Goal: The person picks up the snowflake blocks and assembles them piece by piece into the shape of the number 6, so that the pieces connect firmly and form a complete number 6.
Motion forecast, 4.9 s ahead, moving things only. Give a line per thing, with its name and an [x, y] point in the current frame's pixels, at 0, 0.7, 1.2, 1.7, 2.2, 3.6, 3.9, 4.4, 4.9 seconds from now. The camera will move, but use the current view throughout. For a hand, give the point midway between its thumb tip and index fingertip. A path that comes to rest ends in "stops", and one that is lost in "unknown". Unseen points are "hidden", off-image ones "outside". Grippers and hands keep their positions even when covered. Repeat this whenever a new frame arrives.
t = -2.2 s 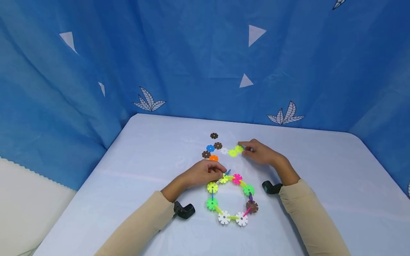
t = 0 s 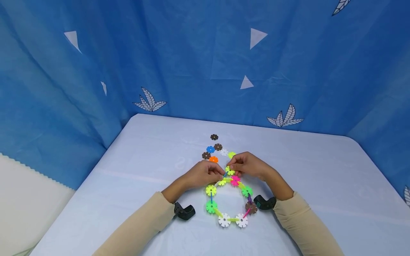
multicolored snowflake block assembly: [235, 181] [235, 181] [235, 181] [235, 180] [235, 180] [231, 184] [230, 185] [228, 186] [227, 186]
neon yellow snowflake block: [230, 170] [229, 170] [230, 170] [230, 170] [230, 170] [224, 176] [225, 176] [222, 178] [220, 178]
neon yellow snowflake block: [231, 155] [231, 155] [232, 156] [237, 162] [235, 165] [230, 169] [229, 170] [225, 171] [223, 173]
right hand: [229, 169] [230, 162] [235, 158] [241, 163] [237, 165] [229, 171] [228, 174] [226, 172] [226, 164]

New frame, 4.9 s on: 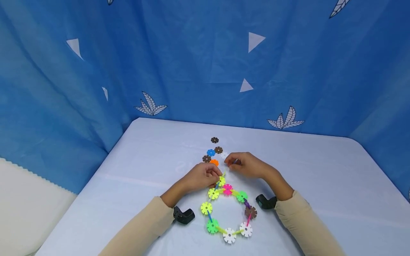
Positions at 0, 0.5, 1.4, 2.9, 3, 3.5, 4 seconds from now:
orange snowflake block: [215, 162] [214, 161] [237, 172] [228, 172] stops
white snowflake block: [224, 155] hidden hidden hidden hidden [244, 161] [252, 162]
right hand: [227, 167] [214, 164] [239, 173] [229, 172] [229, 171] [244, 163] [252, 163]

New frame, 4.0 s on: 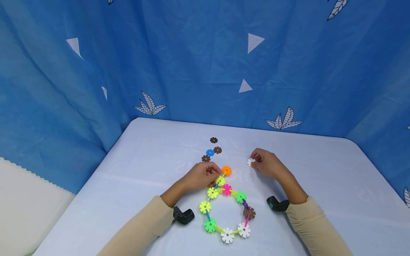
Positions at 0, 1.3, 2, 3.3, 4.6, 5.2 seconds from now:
white snowflake block: [250, 162] [233, 169] [231, 169] [226, 170] stops
brown snowflake block: [218, 150] [218, 150] [218, 150] [218, 150] [226, 155] [234, 168]
right hand: [251, 163] [235, 172] [233, 173] [227, 173] [225, 158] [235, 166]

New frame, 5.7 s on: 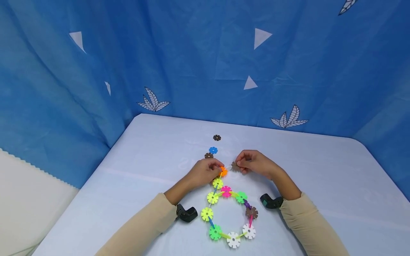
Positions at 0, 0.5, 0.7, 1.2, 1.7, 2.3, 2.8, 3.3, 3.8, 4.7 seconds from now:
orange snowflake block: [223, 172] [222, 173] [222, 174] [221, 175] [221, 175] [221, 175] [221, 176] [221, 175] [221, 175] [216, 178]
brown snowflake block: [236, 166] [234, 167] [233, 168] [232, 169] [231, 167] [230, 167] [230, 168] [230, 167] [230, 167] [226, 170]
blue snowflake block: [213, 150] [213, 150] [213, 150] [213, 150] [213, 150] [213, 150] [226, 152] [244, 165] [236, 167] [232, 169]
right hand: [237, 164] [235, 167] [234, 168] [232, 167] [233, 163] [214, 146] [225, 155] [245, 167] [237, 171] [234, 173]

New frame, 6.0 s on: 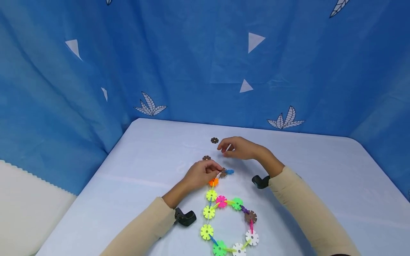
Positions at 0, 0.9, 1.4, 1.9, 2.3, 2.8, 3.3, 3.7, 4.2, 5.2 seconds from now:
brown snowflake block: [206, 158] [226, 158] [247, 168] [238, 172] stops
dark brown snowflake block: [215, 140] [215, 140] [215, 140] [215, 140] [215, 140] [215, 140] [215, 140] [215, 140] [220, 144] [246, 173]
right hand: [221, 155] [227, 161] [248, 170] [240, 172] [238, 173] [237, 173] [236, 162] [221, 141] [222, 145] [249, 177]

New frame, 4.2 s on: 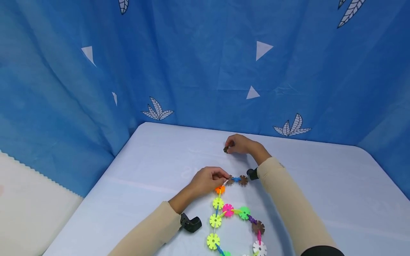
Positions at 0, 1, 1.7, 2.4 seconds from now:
dark brown snowflake block: [226, 149] [253, 180] stops
right hand: [227, 151] [255, 184] [253, 185] [251, 188]

